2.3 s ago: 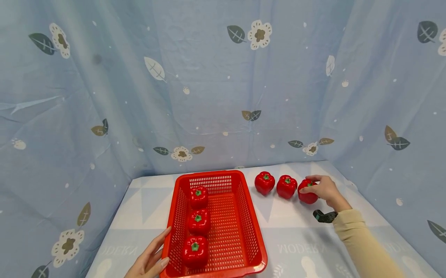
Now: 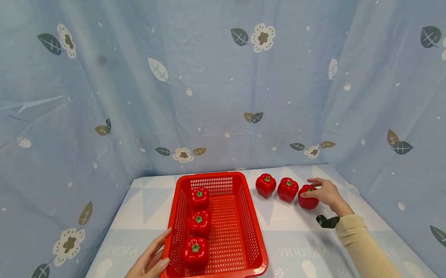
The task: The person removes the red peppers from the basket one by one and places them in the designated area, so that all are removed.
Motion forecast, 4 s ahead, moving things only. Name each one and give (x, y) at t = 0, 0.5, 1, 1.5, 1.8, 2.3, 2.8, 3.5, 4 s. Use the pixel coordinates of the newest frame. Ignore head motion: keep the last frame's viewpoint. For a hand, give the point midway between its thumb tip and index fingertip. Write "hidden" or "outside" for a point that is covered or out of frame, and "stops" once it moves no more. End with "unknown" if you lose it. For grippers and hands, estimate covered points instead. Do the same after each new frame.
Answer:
right hand: (304, 188) (304, 182) (284, 170) (260, 165) (245, 164) (223, 170) (210, 177) (199, 188) (196, 193)

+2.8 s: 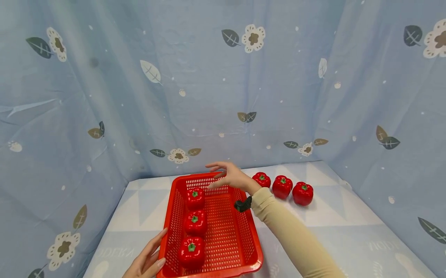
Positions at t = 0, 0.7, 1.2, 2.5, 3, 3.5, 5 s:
red bell pepper: (195, 198) (195, 198) (195, 198) (195, 198) (195, 197) (196, 193) (217, 175)
right hand: (205, 177) (194, 188) (191, 193) (190, 197) (190, 197) (192, 192) (213, 173)

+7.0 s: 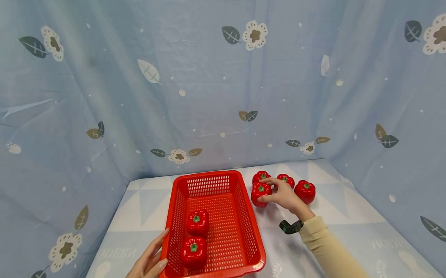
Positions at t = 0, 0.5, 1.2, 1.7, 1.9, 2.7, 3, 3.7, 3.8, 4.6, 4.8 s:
right hand: (258, 190) (256, 195) (257, 197) (257, 197) (257, 197) (258, 195) (259, 191) (247, 182) (244, 181) (215, 186) (210, 189)

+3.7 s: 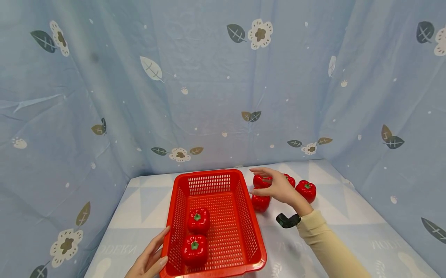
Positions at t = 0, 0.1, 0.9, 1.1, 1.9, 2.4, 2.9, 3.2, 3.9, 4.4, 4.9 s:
right hand: (249, 181) (246, 180) (217, 184) (212, 187) (199, 201) (195, 209) (194, 211) (194, 213) stops

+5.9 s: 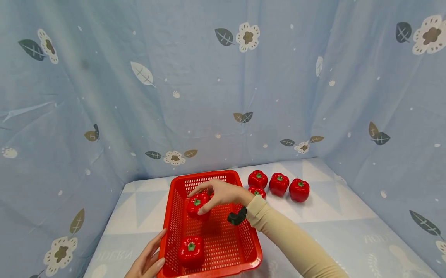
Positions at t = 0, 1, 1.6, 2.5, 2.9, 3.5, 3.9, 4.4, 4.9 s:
red bell pepper: (199, 206) (216, 184) (234, 172) (261, 166) (271, 171) (278, 185) (278, 193) (279, 199) (278, 201)
right hand: (192, 205) (209, 182) (228, 171) (258, 163) (267, 167) (274, 182) (275, 190) (275, 196) (274, 199)

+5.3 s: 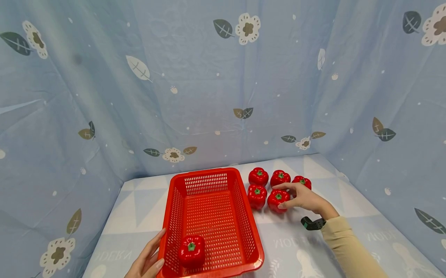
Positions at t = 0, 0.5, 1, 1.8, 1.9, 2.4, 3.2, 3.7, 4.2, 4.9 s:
right hand: (275, 198) (274, 199) (275, 198) (276, 198) (276, 197) (279, 192) (261, 177) (239, 178) (218, 188) (196, 210)

